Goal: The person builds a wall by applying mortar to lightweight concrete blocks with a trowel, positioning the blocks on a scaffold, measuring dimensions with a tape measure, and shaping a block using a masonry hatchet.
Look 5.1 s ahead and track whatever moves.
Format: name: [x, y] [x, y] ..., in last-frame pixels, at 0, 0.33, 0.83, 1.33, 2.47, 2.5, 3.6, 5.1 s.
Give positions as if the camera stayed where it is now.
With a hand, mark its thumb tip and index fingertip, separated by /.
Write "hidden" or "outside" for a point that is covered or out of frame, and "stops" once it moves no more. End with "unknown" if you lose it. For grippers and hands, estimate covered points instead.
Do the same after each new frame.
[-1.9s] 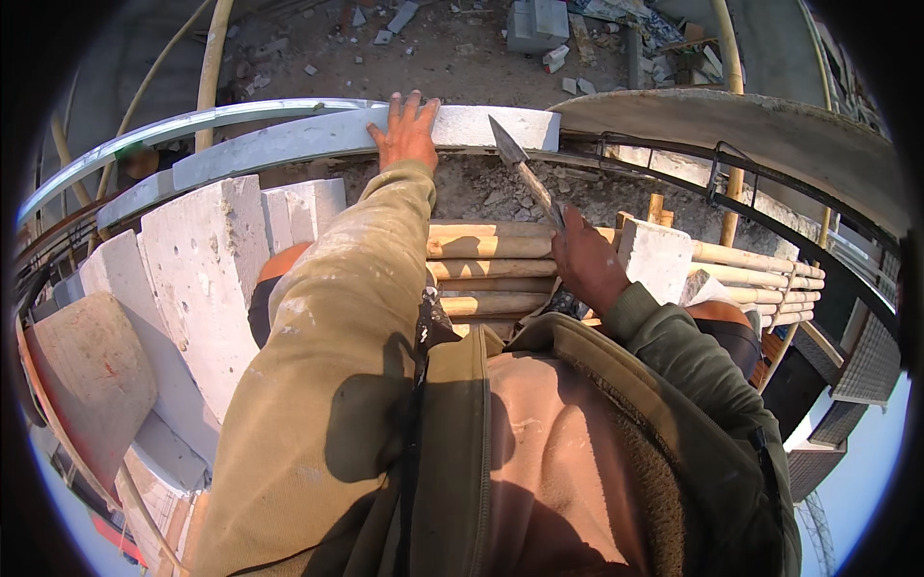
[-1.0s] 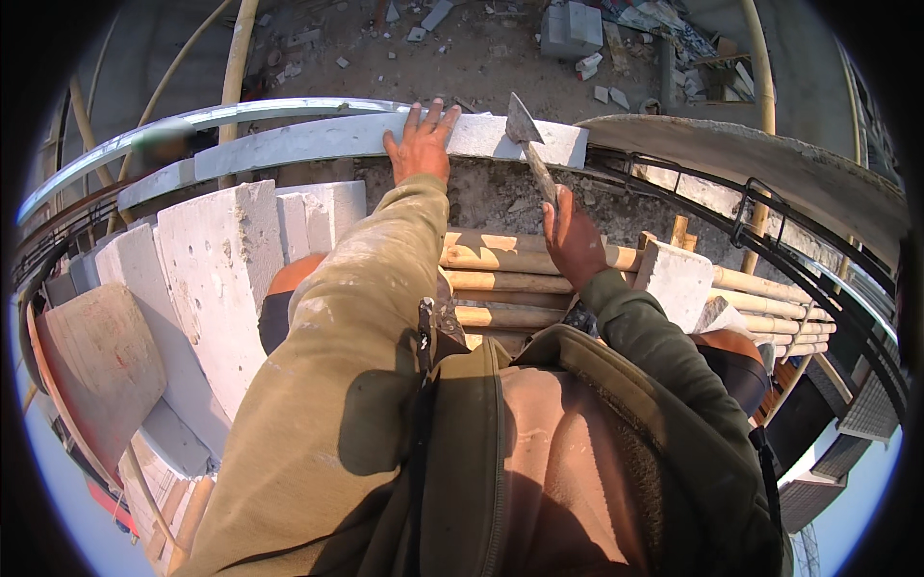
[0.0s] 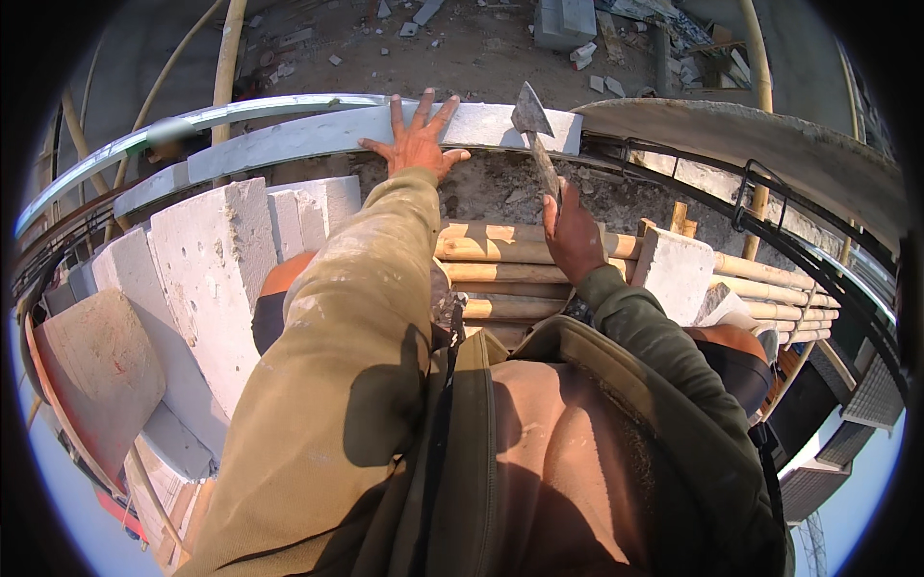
masonry hatchet with wooden handle: [540, 147] [564, 156] [567, 156] [526, 134] hidden hidden [725, 357] [725, 357]
steel masonry trowel: hidden hidden hidden hidden [745, 369] [745, 369] [771, 361] [726, 198]
right hand: [546, 201]/[562, 187] [561, 210]/[578, 202] [563, 209]/[580, 206] [538, 191]/[555, 181] [684, 318]/[698, 320] [685, 312]/[699, 315] [751, 391]/[765, 381] [711, 205]/[719, 206]

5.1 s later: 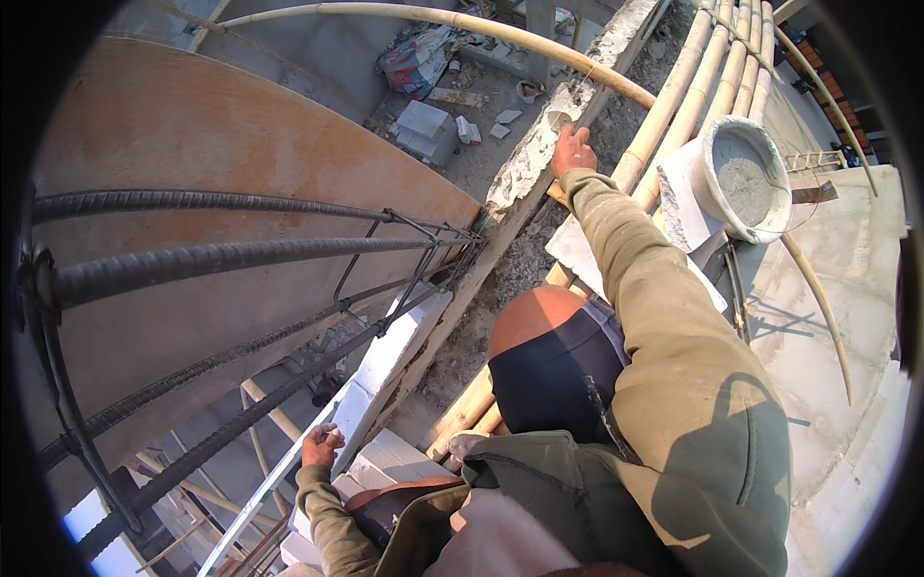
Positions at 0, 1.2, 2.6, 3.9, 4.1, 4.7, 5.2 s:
steel masonry trowel: [562, 124] [609, 140] [866, 466] hidden hidden hidden hidden
left hand: [336, 430]/[335, 427] [265, 441]/[265, 441] [301, 576]/[311, 565] unknown
right hand: [565, 146]/[569, 136] [550, 227]/[559, 240] [840, 513]/[853, 490] unknown

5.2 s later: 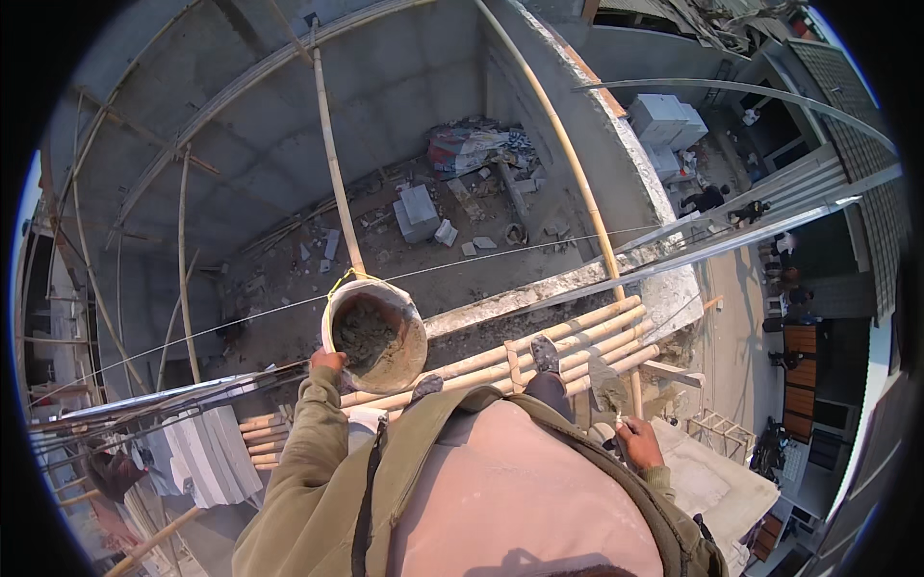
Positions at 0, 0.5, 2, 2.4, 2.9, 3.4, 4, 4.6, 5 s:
steel masonry trowel: [609, 392] [503, 350] [410, 399] [424, 409] [448, 411] [450, 418] [446, 406] [448, 435] [353, 397]
orange mortar bucket with yellow handle: [374, 335] [481, 372] [375, 445] [407, 461] [404, 458] [413, 449] [404, 453] [389, 457] [384, 420]
left hand: [342, 356]/[337, 353] [475, 400]/[466, 391] [414, 458]/[396, 453] [448, 468]/[425, 462] [448, 470]/[437, 466] [453, 462]/[437, 452] [449, 461]/[431, 456] [431, 469]/[418, 463] [430, 434]/[421, 432]
right hand: [618, 425]/[618, 431] [511, 334]/[509, 322] [432, 399]/[436, 388] [449, 400]/[452, 390] [460, 398]/[459, 387] [476, 408]/[479, 400] [460, 393]/[467, 380] [462, 431]/[469, 421] [371, 395]/[387, 392]

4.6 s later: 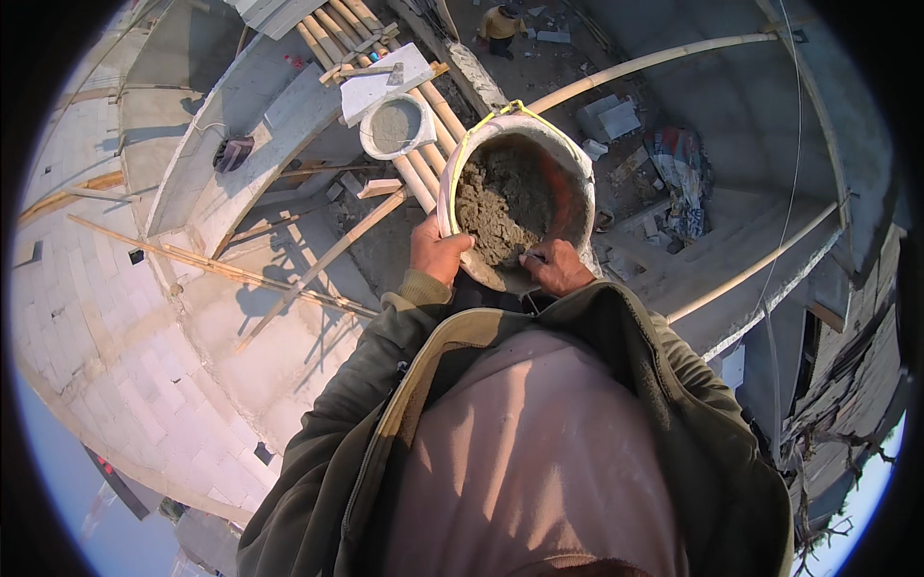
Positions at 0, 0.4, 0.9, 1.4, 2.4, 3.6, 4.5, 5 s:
steel masonry trowel: [508, 242] [527, 115] [499, 49] [468, 47] [515, 53] [493, 160] [484, 41] [492, 103]
orange mortar bucket with yellow handle: [517, 199] [502, 172] [499, 167] [487, 158] [474, 129] [497, 132] [479, 141] [472, 115]
left hand: [469, 238]/[468, 218] [474, 207]/[468, 194] [481, 190]/[477, 172] [473, 178]/[475, 167] [460, 152]/[450, 145] [471, 157]/[468, 144] [466, 162]/[458, 156] [458, 141]/[452, 128]
right hand: [524, 262]/[531, 264] [548, 143]/[556, 162] [510, 61]/[513, 69] [476, 54]/[477, 58] [518, 74]/[518, 68] [498, 165]/[501, 174] [486, 54]/[490, 58] [503, 107]/[507, 103]

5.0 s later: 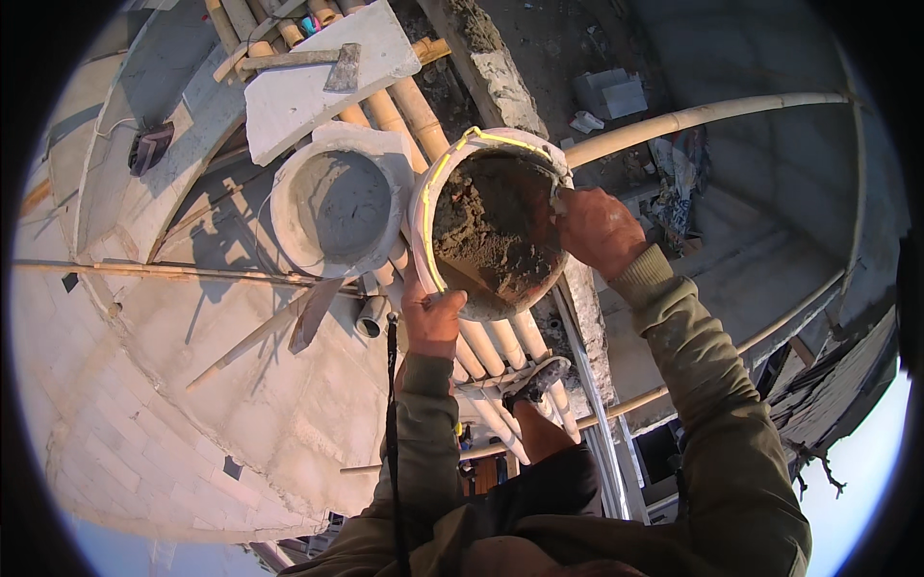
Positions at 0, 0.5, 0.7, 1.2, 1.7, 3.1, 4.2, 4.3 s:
steel masonry trowel: [537, 199] [518, 254] [563, 238] [528, 282] [567, 143] [642, 242] [526, 325] [527, 322]
orange mortar bucket with yellow handle: [491, 224] [530, 229] [550, 230] [567, 258] [478, 247] [598, 331] [540, 279] [523, 274]
left hand: [459, 292]/[447, 254] [472, 302]/[468, 276] [484, 307]/[479, 276] [500, 313]/[505, 269] [443, 304]/[435, 285] [522, 428]/[501, 380] [473, 363]/[460, 327] [464, 357]/[450, 326]
right hand: [562, 223]/[568, 208] [541, 298]/[543, 283] [605, 285]/[606, 276] [542, 301]/[538, 296] [598, 207]/[588, 221] [676, 332]/[678, 280] [572, 385]/[566, 373] [577, 386]/[570, 373]

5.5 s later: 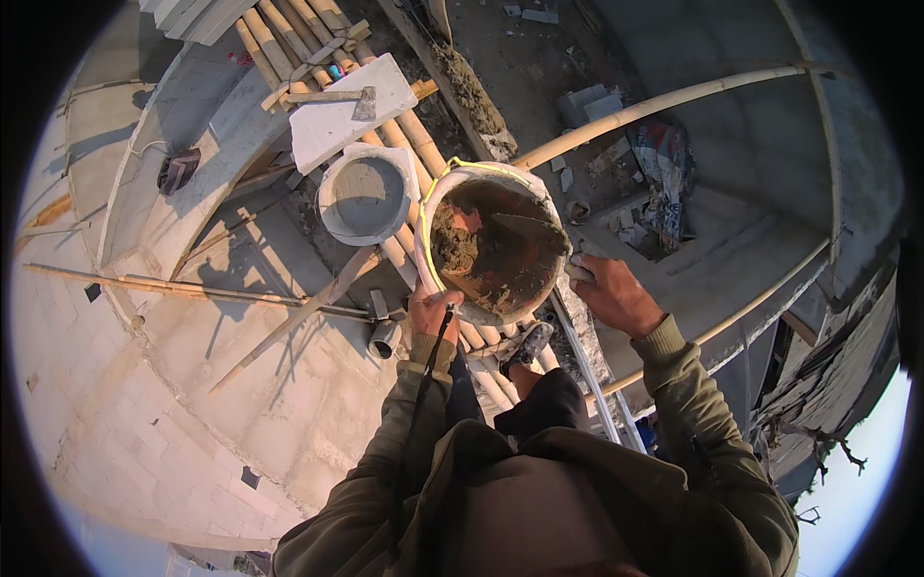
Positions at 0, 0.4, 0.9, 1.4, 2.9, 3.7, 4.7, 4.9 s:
steel masonry trowel: [528, 247] [484, 251] [656, 313] [721, 181] [603, 476] [576, 515] [526, 302] [469, 275]
orange mortar bucket with yellow handle: [491, 241] [551, 268] [676, 418] hidden hidden outside [666, 363] [516, 239]
left hand: [452, 299]/[443, 278] [458, 367]/[453, 314] [445, 506]/[434, 483] unknown
right hand: [577, 276]/[581, 267] [566, 315]/[563, 274] [711, 389]/[745, 322] [749, 315]/[752, 263] [646, 501]/[636, 448] [657, 529]/[643, 476] [573, 353]/[567, 324] [523, 335]/[516, 320]

